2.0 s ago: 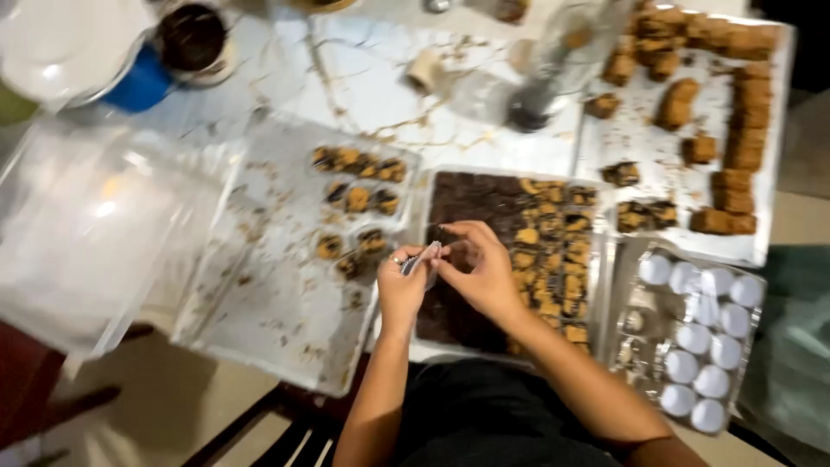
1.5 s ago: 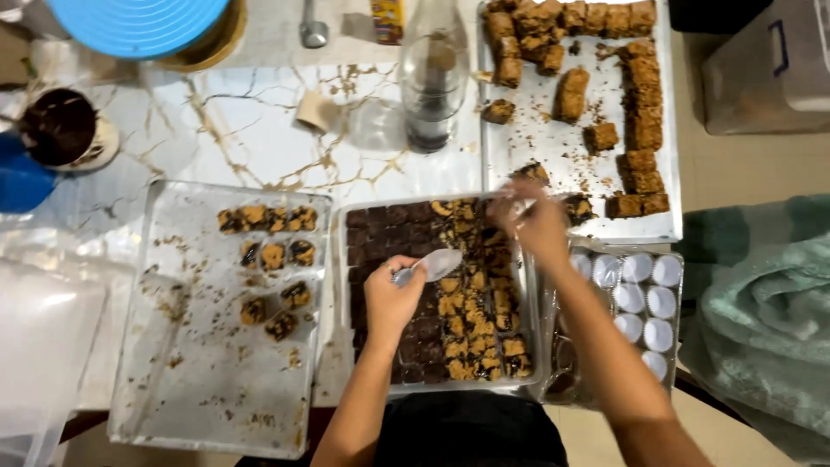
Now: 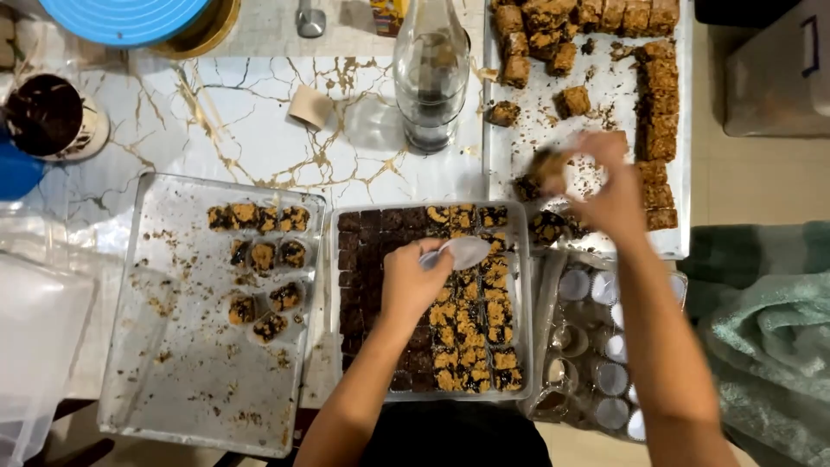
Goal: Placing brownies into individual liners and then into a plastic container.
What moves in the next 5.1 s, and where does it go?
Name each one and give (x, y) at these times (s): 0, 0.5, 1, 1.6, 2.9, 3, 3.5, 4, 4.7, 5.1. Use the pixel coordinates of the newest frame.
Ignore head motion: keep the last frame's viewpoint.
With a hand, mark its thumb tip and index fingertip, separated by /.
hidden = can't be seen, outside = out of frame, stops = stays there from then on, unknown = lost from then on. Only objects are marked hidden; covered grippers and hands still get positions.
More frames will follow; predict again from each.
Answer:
stack of white paper liners: (429, 259) (424, 287) (426, 312) (430, 317) (442, 326) (443, 327) (432, 314) (436, 319) (431, 313) (426, 312)
crumb-topped brownie square: (545, 171) (465, 297) (473, 309) (470, 318) (465, 297) (462, 303) (461, 308) (460, 311) (460, 304) (455, 302)
single white paper liner: (466, 252) (455, 274) (457, 293) (462, 300) (451, 294) (450, 293) (450, 297) (455, 302) (454, 294) (449, 293)
left hand: (449, 250)/(442, 241) (443, 272)/(446, 263) (444, 297)/(448, 280) (449, 304)/(454, 285) (443, 304)/(454, 285) (443, 296)/(452, 289) (463, 312)/(460, 291) (466, 320)/(459, 300) (461, 315)/(450, 293) (455, 313)/(446, 292)
right hand: (552, 186)/(570, 153) (490, 310)/(470, 296) (488, 323)/(479, 289) (481, 338)/(479, 301) (480, 310)/(476, 286) (481, 312)/(474, 287) (471, 335)/(469, 290) (478, 307)/(483, 296) (551, 256)/(553, 246) (536, 235)/(536, 225)

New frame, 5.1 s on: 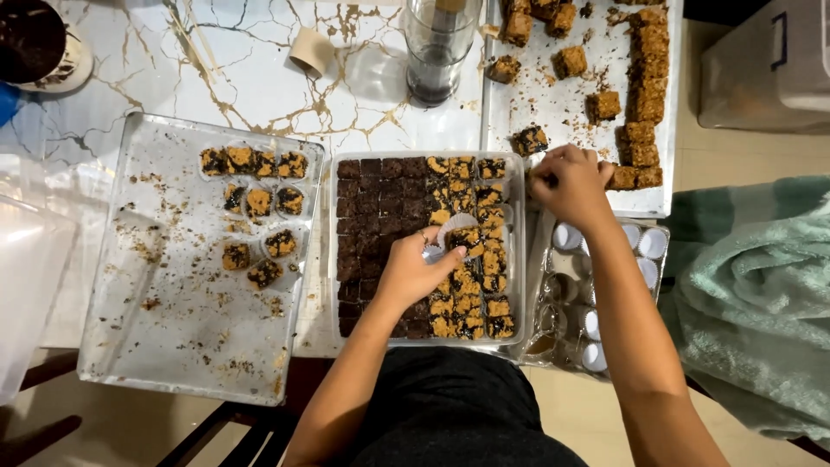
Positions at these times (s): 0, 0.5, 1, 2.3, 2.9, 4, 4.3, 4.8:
stack of white paper liners: (432, 253) (423, 254) (409, 251) hidden (377, 256) (422, 245) (411, 232) (382, 232)
crumb-topped brownie square: (463, 240) (455, 237) (443, 229) (234, 212) (207, 213) stops
crumb-topped brownie square: (569, 62) (569, 62) (569, 62) (569, 62) (569, 62) (569, 62) (569, 62) (598, 40)
single white paper liner: (458, 230) (450, 228) (437, 220) (231, 216) (208, 217) stops
single white paper liner: hidden hidden hidden hidden hidden (459, 226) (443, 221) (417, 222)
left hand: (462, 251)/(451, 235) (453, 249)/(446, 236) (438, 241)/(431, 230) (212, 227)/(193, 218) (400, 244)/(400, 233) (461, 242)/(442, 216) (432, 222)/(426, 219) (407, 221)/(393, 224)
right hand: (536, 188)/(537, 179) (512, 125)/(506, 111) (513, 111)/(516, 101) (495, 220)/(491, 204) (458, 231)/(457, 204) (482, 215)/(510, 181) (520, 151)/(524, 142) (587, 56)/(618, 37)

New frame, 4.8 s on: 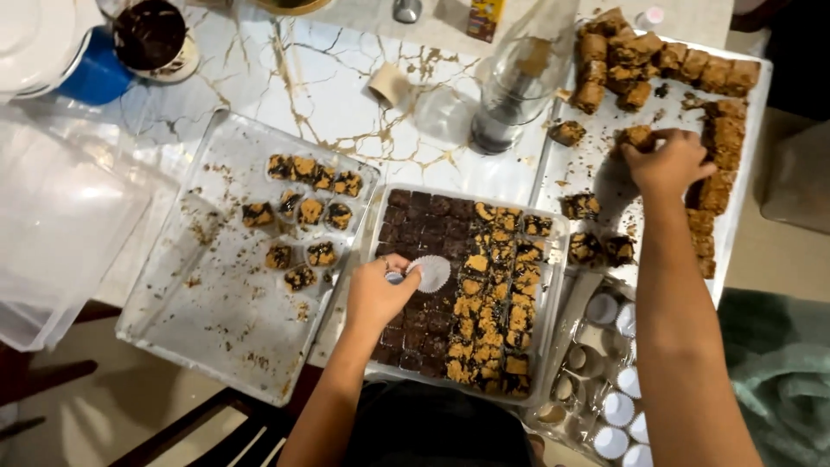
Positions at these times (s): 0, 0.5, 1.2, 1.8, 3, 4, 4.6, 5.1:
stack of white paper liners: (394, 275) hidden hidden (395, 391) hidden (206, 299) (173, 273) (156, 270)
crumb-topped brownie square: (637, 137) (463, 264) (432, 324) (423, 350) (257, 347) (227, 258) (246, 252) (246, 252)
single white paper liner: (429, 272) (447, 263) (428, 305) (418, 330) (247, 347) hidden (240, 258) (240, 258)
left hand: (419, 271)/(407, 269) (426, 282)/(433, 264) (406, 345)/(410, 338) (392, 361)/(411, 340) (213, 395)/(193, 358) (185, 270)/(208, 266) (147, 246)/(172, 229) (113, 244)/(153, 233)
right hand: (624, 149)/(658, 138) (468, 274)/(461, 261) (430, 351)/(442, 330) (418, 399)/(425, 372) (234, 369)/(236, 343) (216, 267)/(219, 258) (266, 345)/(281, 328) (235, 334)/(242, 316)

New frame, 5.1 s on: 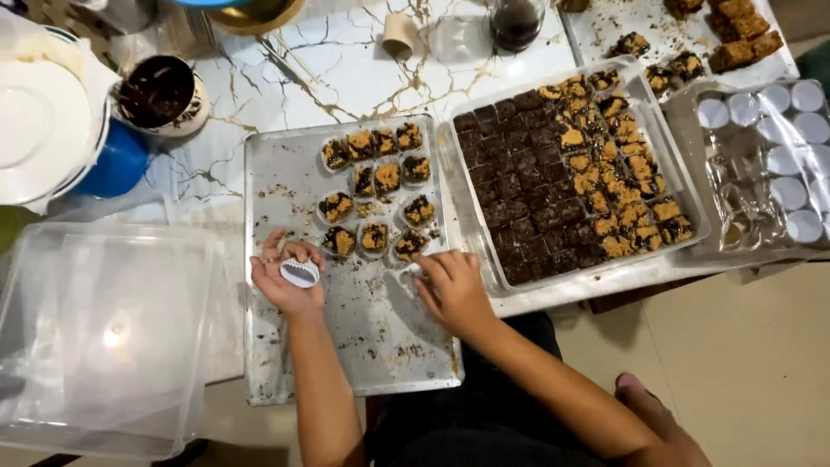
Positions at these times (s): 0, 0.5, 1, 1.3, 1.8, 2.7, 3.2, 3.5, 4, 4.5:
stack of white paper liners: (300, 272) (290, 288) (305, 325) (317, 297) (329, 295) (349, 309) (343, 303) (344, 296) (341, 297) (338, 299)
left hand: (250, 258)/(282, 233) (230, 285)/(265, 252) (251, 328)/(281, 296) (275, 288)/(296, 273) (292, 281)/(313, 268) (312, 288)/(330, 280) (311, 280)/(329, 280) (317, 273)/(331, 268) (326, 236)/(336, 242) (312, 286)/(322, 267)
right hand: (417, 285)/(419, 258) (423, 278)/(433, 249) (407, 252)/(410, 209) (405, 279)/(399, 229) (399, 273)/(391, 222) (718, 206)/(771, 157) (660, 204)/(705, 154) (666, 197)/(712, 153) (654, 202)/(692, 156) (667, 192)/(698, 144)

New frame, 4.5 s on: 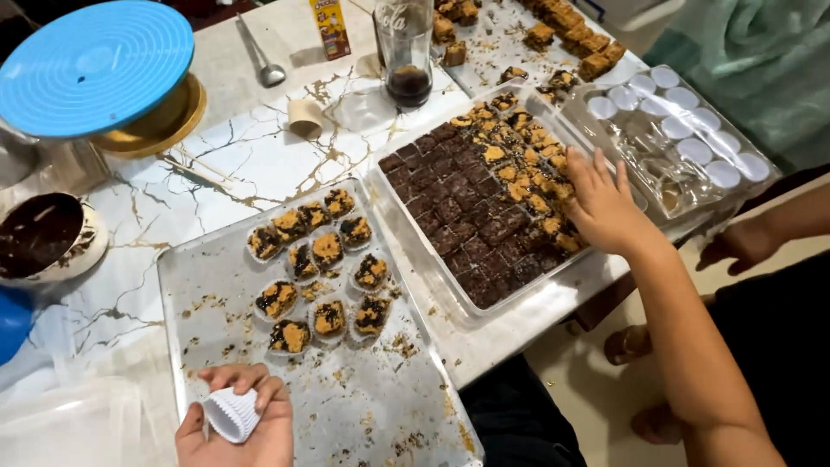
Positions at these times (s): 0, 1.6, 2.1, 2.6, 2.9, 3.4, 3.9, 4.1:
stack of white paper liners: (232, 414) hidden (218, 431) (222, 425) (230, 428) (241, 402) outside (203, 410)
right hand: (563, 198)/(571, 150) (529, 216)/(539, 168) (514, 183)/(522, 158) (286, 380)/(252, 313) (291, 381)/(260, 322) (292, 381)/(252, 328) (267, 347)/(248, 302) (265, 352)/(246, 308)

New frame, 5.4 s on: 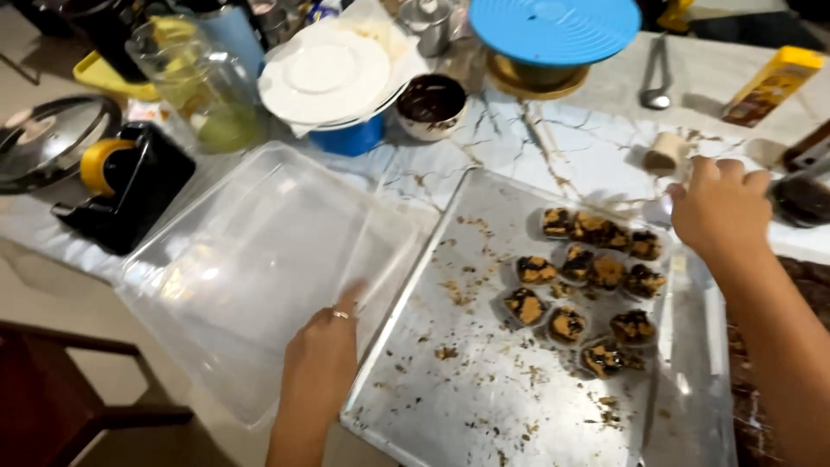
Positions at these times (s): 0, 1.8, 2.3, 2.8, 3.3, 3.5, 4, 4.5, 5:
stack of white paper liners: (664, 208) (647, 197) stops
crumb-topped brownie square: (524, 306) (524, 306) (537, 275) (550, 286) (527, 309) (516, 309) (507, 307) (497, 312) (479, 298)
single white paper liner: (521, 310) (521, 310) (533, 281) (539, 289) (523, 312) (509, 310) (500, 309) (481, 312) (471, 298)
empty clear plastic container: (266, 279) (377, 330) stops
left hand: (355, 322)/(354, 281) outside/(370, 462) unknown
right hand: (669, 196)/(695, 167) (562, 314)/(547, 286) (527, 294)/(557, 265) (549, 306)/(559, 267) (534, 336)/(530, 290) (523, 338)/(519, 292) (507, 334)/(516, 293) (501, 335)/(510, 300) (478, 310)/(485, 278)

